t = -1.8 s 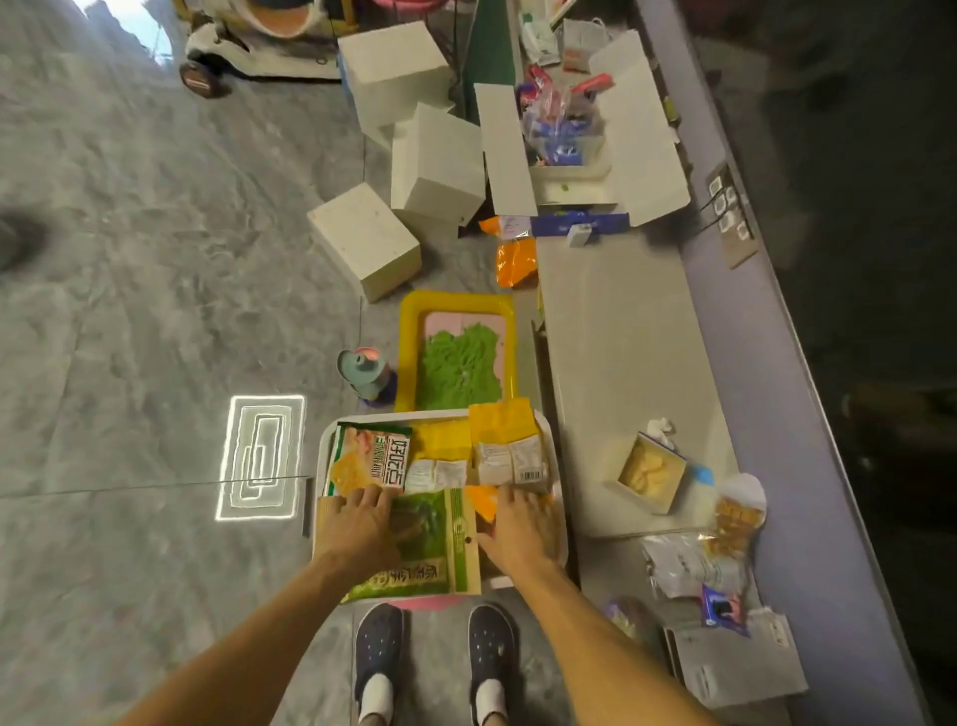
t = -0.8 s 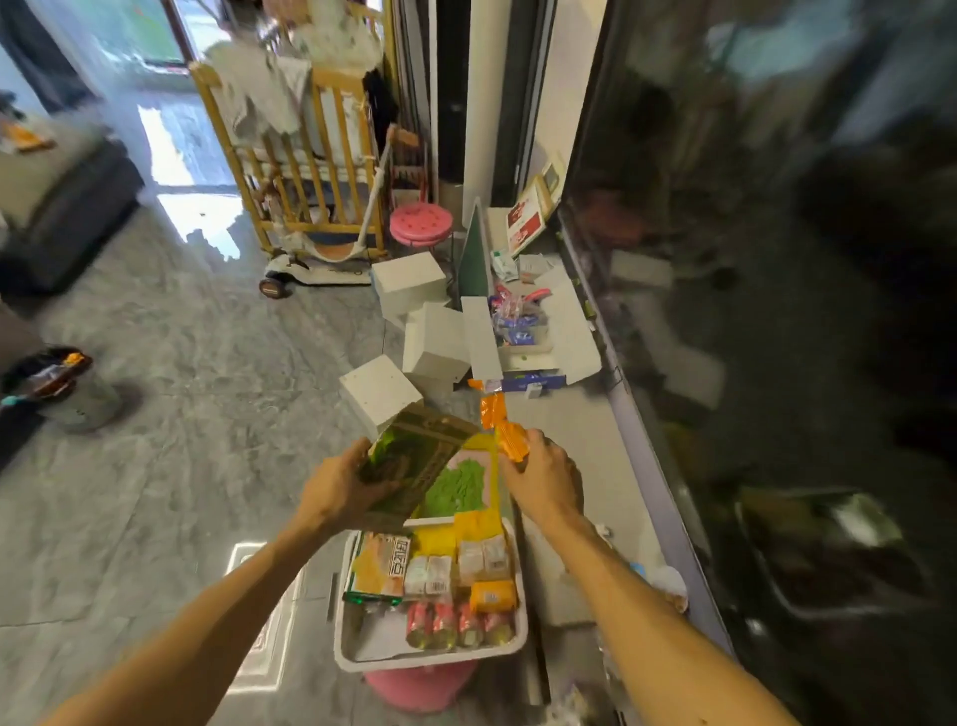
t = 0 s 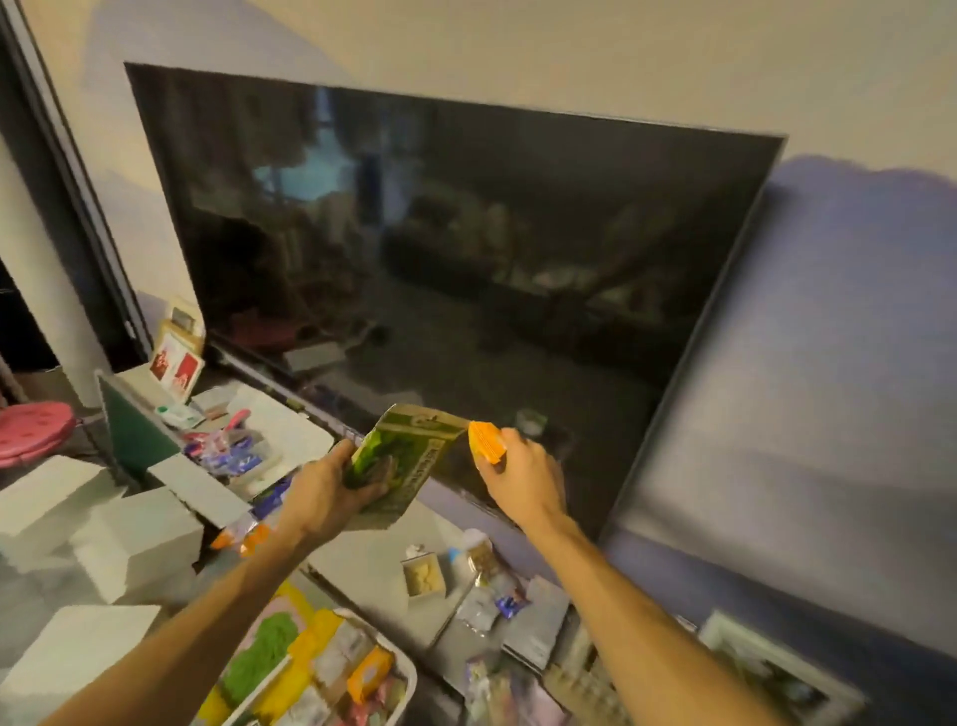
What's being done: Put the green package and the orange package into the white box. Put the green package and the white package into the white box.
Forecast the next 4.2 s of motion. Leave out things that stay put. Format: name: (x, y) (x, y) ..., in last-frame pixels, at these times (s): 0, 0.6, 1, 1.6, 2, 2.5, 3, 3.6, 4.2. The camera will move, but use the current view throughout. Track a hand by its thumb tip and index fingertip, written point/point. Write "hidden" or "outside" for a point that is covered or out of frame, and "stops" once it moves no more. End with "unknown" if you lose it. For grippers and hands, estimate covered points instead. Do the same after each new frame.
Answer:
green snack pouch: (399, 460) outside outside outside outside outside outside outside hidden
small orange packet: (486, 442) outside hidden hidden hidden outside outside outside hidden
left hand: (389, 484)/(367, 471) (919, 724)/(863, 667) outside outside outside outside outside outside outside
right hand: (478, 453)/(495, 449) outside outside unknown

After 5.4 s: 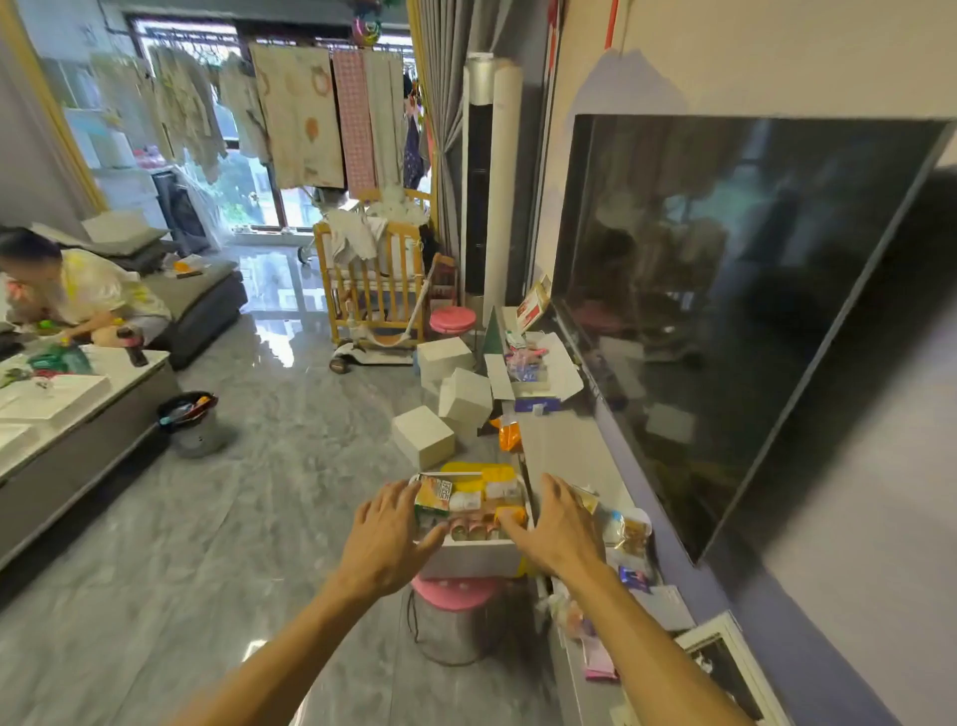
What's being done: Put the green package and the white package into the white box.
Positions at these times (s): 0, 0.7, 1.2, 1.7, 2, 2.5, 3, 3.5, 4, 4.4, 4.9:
green and orange cracker pack: (434, 494) (434, 494) (434, 494) (431, 505) (431, 484) (456, 374) (524, 333) (723, 527) hidden hidden hidden
yellow and white packet: (465, 493) (465, 493) (465, 493) (466, 493) (466, 480) (512, 379) (585, 344) (876, 667) hidden hidden hidden
left hand: (448, 519)/(420, 479) (458, 419)/(444, 405) (444, 497)/(433, 472) (423, 532)/(436, 497) (427, 500)/(432, 486) (457, 400)/(461, 378) (512, 365)/(534, 333) (682, 572)/(745, 536) unknown
right hand: (500, 509)/(542, 476) (494, 428)/(521, 424) (471, 493)/(490, 478) (471, 510)/(466, 492) (477, 501)/(465, 477) (510, 403)/(509, 376) (580, 375)/(596, 346) outside/(929, 712) unknown

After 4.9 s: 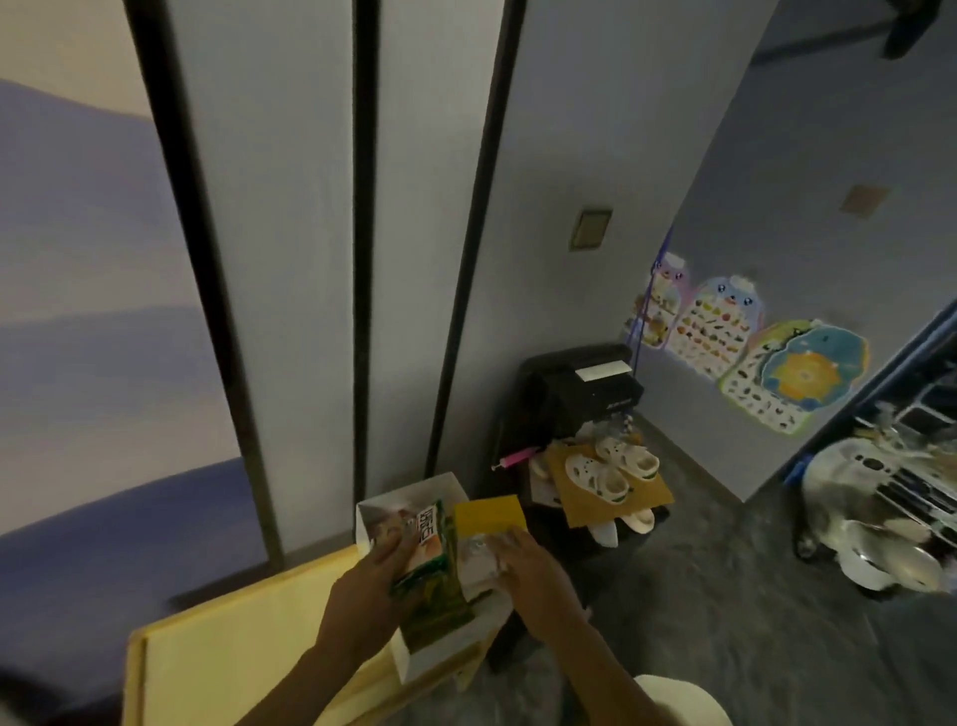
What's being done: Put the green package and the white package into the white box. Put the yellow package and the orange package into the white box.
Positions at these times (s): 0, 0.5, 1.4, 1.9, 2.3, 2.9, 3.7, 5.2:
green and orange cracker pack: (414, 546) (429, 570) (428, 596) stops
yellow and white packet: (486, 539) (470, 562) (477, 571) stops
left hand: (425, 578)/(417, 521) (440, 598)/(425, 548) (288, 610)/(198, 597) unknown
right hand: (499, 568)/(488, 533) (478, 582)/(462, 564) (364, 541)/(358, 476) outside unknown

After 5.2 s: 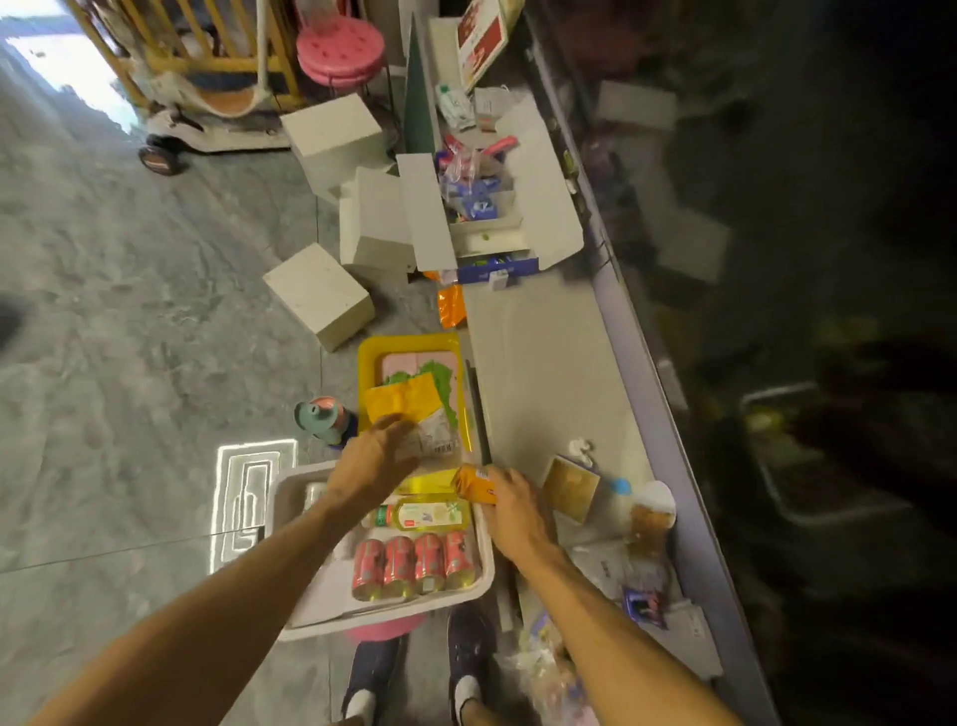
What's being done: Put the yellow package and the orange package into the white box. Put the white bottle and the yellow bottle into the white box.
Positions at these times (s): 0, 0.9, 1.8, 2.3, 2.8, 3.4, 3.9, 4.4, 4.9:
yellow and white packet: (411, 418) outside hidden hidden hidden hidden hidden hidden hidden
small orange packet: (476, 485) outside hidden hidden hidden hidden hidden hidden hidden
left hand: (422, 459)/(414, 424) outside unknown
right hand: (492, 499)/(486, 464) outside unknown

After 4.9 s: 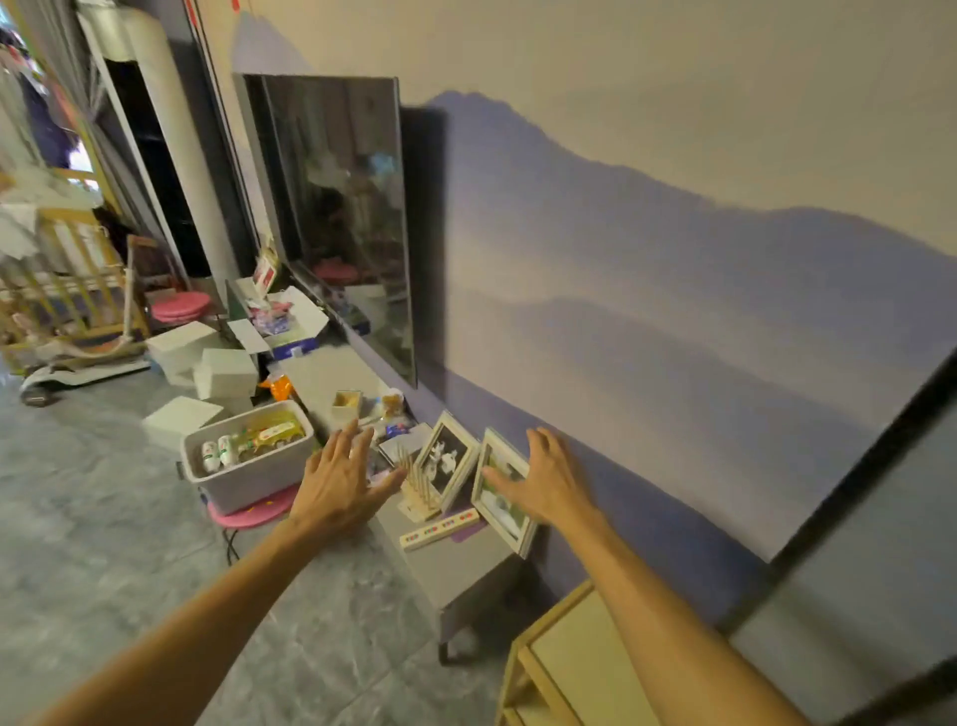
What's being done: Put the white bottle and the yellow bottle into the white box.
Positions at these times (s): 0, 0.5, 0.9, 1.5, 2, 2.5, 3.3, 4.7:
small white bottle: (209, 455) (209, 455) (209, 455) (209, 455) (209, 455) (209, 455) (212, 442) (319, 350)
yellow drink bottle with white cap: (274, 437) (274, 437) (274, 437) (274, 437) (274, 437) (274, 437) (277, 428) (343, 368)
left hand: (405, 463)/(374, 420) (187, 439)/(161, 413) (147, 389)/(122, 383) (171, 364)/(157, 368) (192, 417)/(192, 410) (212, 463)/(223, 463) (216, 443)/(215, 434) (316, 358)/(319, 351)
right hand: (485, 467)/(533, 427) (259, 420)/(312, 379) (205, 377)/(244, 363) (208, 360)/(240, 355) (221, 391)/(248, 395) (256, 444)/(251, 447) (264, 432)/(253, 429) (332, 356)/(353, 347)

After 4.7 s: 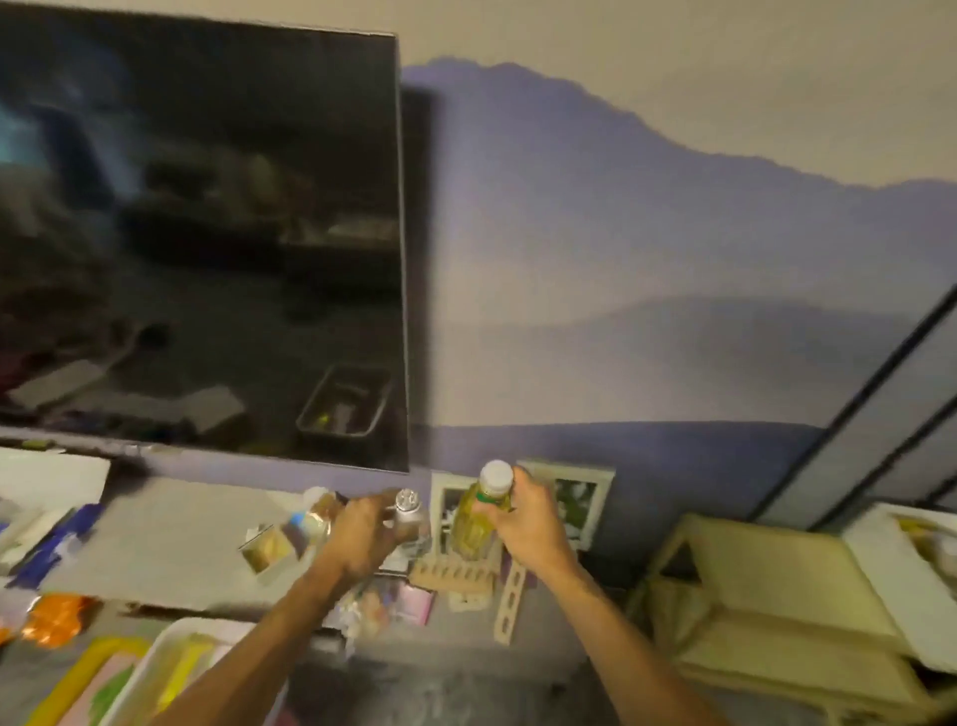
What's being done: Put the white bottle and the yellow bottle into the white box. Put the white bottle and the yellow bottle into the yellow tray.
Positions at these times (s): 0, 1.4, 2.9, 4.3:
small white bottle: (407, 516) (893, 495) (833, 526) hidden
yellow drink bottle with white cap: (480, 513) (937, 526) (856, 536) hidden
left hand: (424, 531)/(414, 517) (901, 498)/(880, 497) (846, 537)/(832, 527) outside
right hand: (475, 510)/(488, 477) (948, 514)/outside (872, 536)/(858, 518) (592, 646)/(512, 559)

